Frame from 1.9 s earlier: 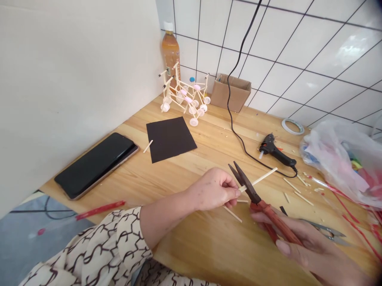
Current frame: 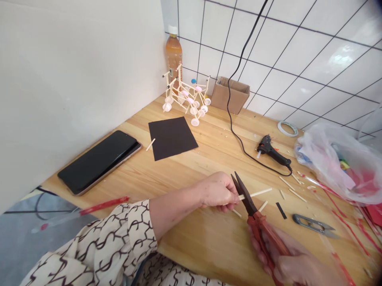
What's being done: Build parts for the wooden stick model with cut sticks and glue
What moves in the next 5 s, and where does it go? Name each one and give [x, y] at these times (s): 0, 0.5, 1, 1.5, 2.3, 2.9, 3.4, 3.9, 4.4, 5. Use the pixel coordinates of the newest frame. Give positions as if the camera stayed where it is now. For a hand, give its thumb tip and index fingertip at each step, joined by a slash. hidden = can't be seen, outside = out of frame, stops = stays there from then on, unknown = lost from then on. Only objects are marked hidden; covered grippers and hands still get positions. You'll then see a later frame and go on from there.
red-handled pliers: [259, 223] [257, 226] [261, 220] [274, 224] [266, 220] stops
long wooden stick: [254, 195] [253, 200] [257, 175] [257, 175] [255, 173] [248, 183] [246, 184] [249, 190] [249, 184] [267, 179]
short wooden stick: [240, 198] [238, 202] [238, 192] [236, 185] [236, 178] [240, 188] [239, 192] [240, 199] [242, 187] [234, 184]
left hand: [239, 202]/[238, 207] [237, 206]/[235, 209] [240, 195]/[236, 198] [234, 185]/[231, 190] [236, 181]/[237, 183] [252, 190]/[243, 188] [254, 195]/[241, 189] [256, 198]/[244, 196] [242, 189]/[240, 192] [244, 188]/[243, 184]
right hand: [278, 274]/[247, 231] [276, 280]/[247, 234] [266, 255]/[246, 228] [273, 240]/[269, 218] [260, 177]/[260, 182] [242, 186]/[243, 192] [240, 192]/[244, 194] [242, 198]/[244, 195] [245, 190]/[244, 189] [262, 178]/[263, 182]

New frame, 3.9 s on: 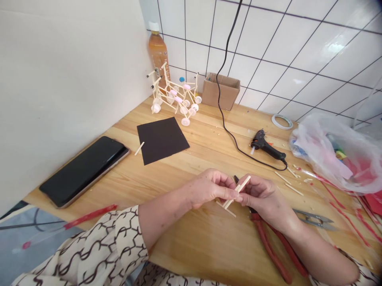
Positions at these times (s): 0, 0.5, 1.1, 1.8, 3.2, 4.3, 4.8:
long wooden stick: [239, 191] [240, 184] [259, 176] [258, 175] [259, 183] [245, 191] [243, 192]
short wooden stick: [231, 200] [234, 186] [227, 184] [227, 184] [248, 189] hidden hidden
left hand: [247, 198]/[236, 196] [235, 188]/[233, 192] [237, 187]/[235, 183] [234, 187]/[235, 186] [237, 181]/[240, 183] [242, 199]/[241, 207] [239, 201]/[236, 209]
right hand: [234, 198]/[237, 194] [237, 189]/[236, 188] [255, 175]/[257, 179] [253, 174]/[254, 178] [254, 182]/[258, 183] [239, 190]/[241, 194] [236, 191]/[239, 196]

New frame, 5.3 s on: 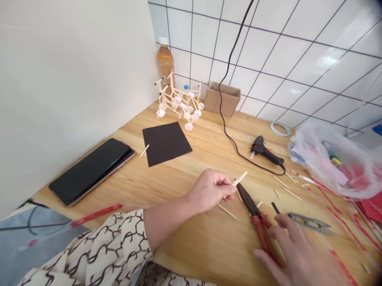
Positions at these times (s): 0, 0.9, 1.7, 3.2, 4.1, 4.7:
red-handled pliers: [260, 221] [265, 204] [259, 212] [258, 224] [258, 231] [274, 220]
long wooden stick: [236, 183] [230, 173] [238, 190] [238, 202] [232, 211] [234, 194]
short wooden stick: [232, 187] [225, 178] [233, 193] [233, 205] [229, 213] [232, 193]
left hand: [238, 189]/[235, 196] [232, 179]/[230, 186] [238, 198]/[234, 203] [240, 210]/[235, 211] [235, 217]/[231, 218] [242, 198]/[236, 201]
right hand: [260, 246]/[267, 233] [271, 222]/[255, 215] [264, 231]/[252, 215] [273, 265]/[255, 249] [276, 275]/[258, 255] [301, 253]/[264, 224]

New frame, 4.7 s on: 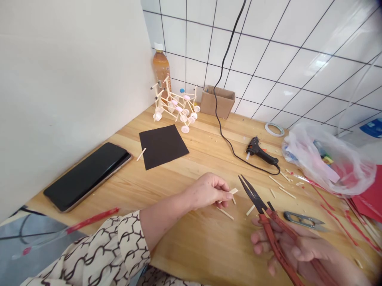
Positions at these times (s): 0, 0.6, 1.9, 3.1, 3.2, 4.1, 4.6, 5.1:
red-handled pliers: [269, 218] [266, 194] stops
long wooden stick: [230, 194] [231, 187] [229, 185] [242, 189] [242, 187] [238, 193] hidden hidden
short wooden stick: [229, 194] [229, 187] [227, 184] [223, 182] [222, 183] [226, 191] [222, 188] [223, 187]
left hand: [237, 198]/[232, 201] [238, 191]/[235, 191] [239, 187]/[233, 188] [230, 185]/[230, 184] [230, 185]/[231, 185] [234, 199]/[232, 201] [216, 188]/[215, 192] [219, 188]/[216, 191]
right hand: [295, 250]/[259, 222] [263, 204]/[265, 189] [247, 203]/[253, 218] [239, 189]/[241, 194] [239, 189]/[243, 194] [234, 194]/[237, 195] [233, 195]/[237, 203] [236, 197]/[237, 204]

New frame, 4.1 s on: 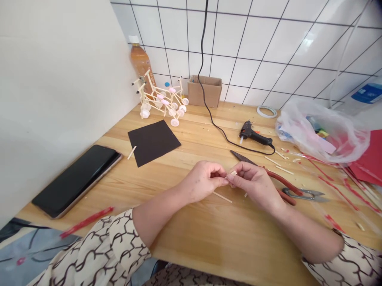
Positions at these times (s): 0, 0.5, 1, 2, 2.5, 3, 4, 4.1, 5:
long wooden stick: [232, 175] hidden hidden [228, 174] [228, 174] [228, 175] [223, 180] [223, 180] [220, 182]
short wooden stick: [225, 178] [225, 178] [230, 177] [236, 172] [234, 174] [233, 171] hidden hidden hidden
short wooden stick: [218, 178] [218, 178] [221, 177] [228, 175] [227, 174] [228, 174] hidden hidden hidden
left hand: [229, 182]/[228, 184] [212, 174]/[211, 179] [215, 174]/[212, 178] [230, 176]/[224, 181] [231, 176]/[223, 179] [229, 175]/[223, 180] [220, 180]/[220, 185] [220, 180]/[220, 185] [218, 176]/[215, 180]
right hand: [228, 176]/[232, 178] [230, 180]/[235, 187] [233, 181]/[235, 188] [226, 180]/[230, 181] [225, 179]/[228, 182] [224, 178]/[227, 182] [231, 182]/[227, 183] [232, 183]/[228, 180] [232, 193]/[231, 201]

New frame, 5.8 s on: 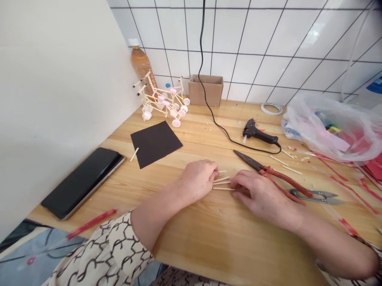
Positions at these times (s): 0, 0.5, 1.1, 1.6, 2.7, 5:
wooden stick offcut: [260, 185] [260, 185] [260, 185] [260, 185] [259, 184] [272, 197]
left hand: [217, 172]/[216, 178] [217, 172]/[217, 177] [223, 178]/[220, 181] [226, 190]/[221, 183] [221, 181]/[222, 183] [229, 163]/[232, 161]
right hand: [237, 191]/[233, 193] [239, 184]/[234, 189] [272, 166]/[268, 172] [272, 188]/[274, 185] [264, 182]/[252, 185] unknown

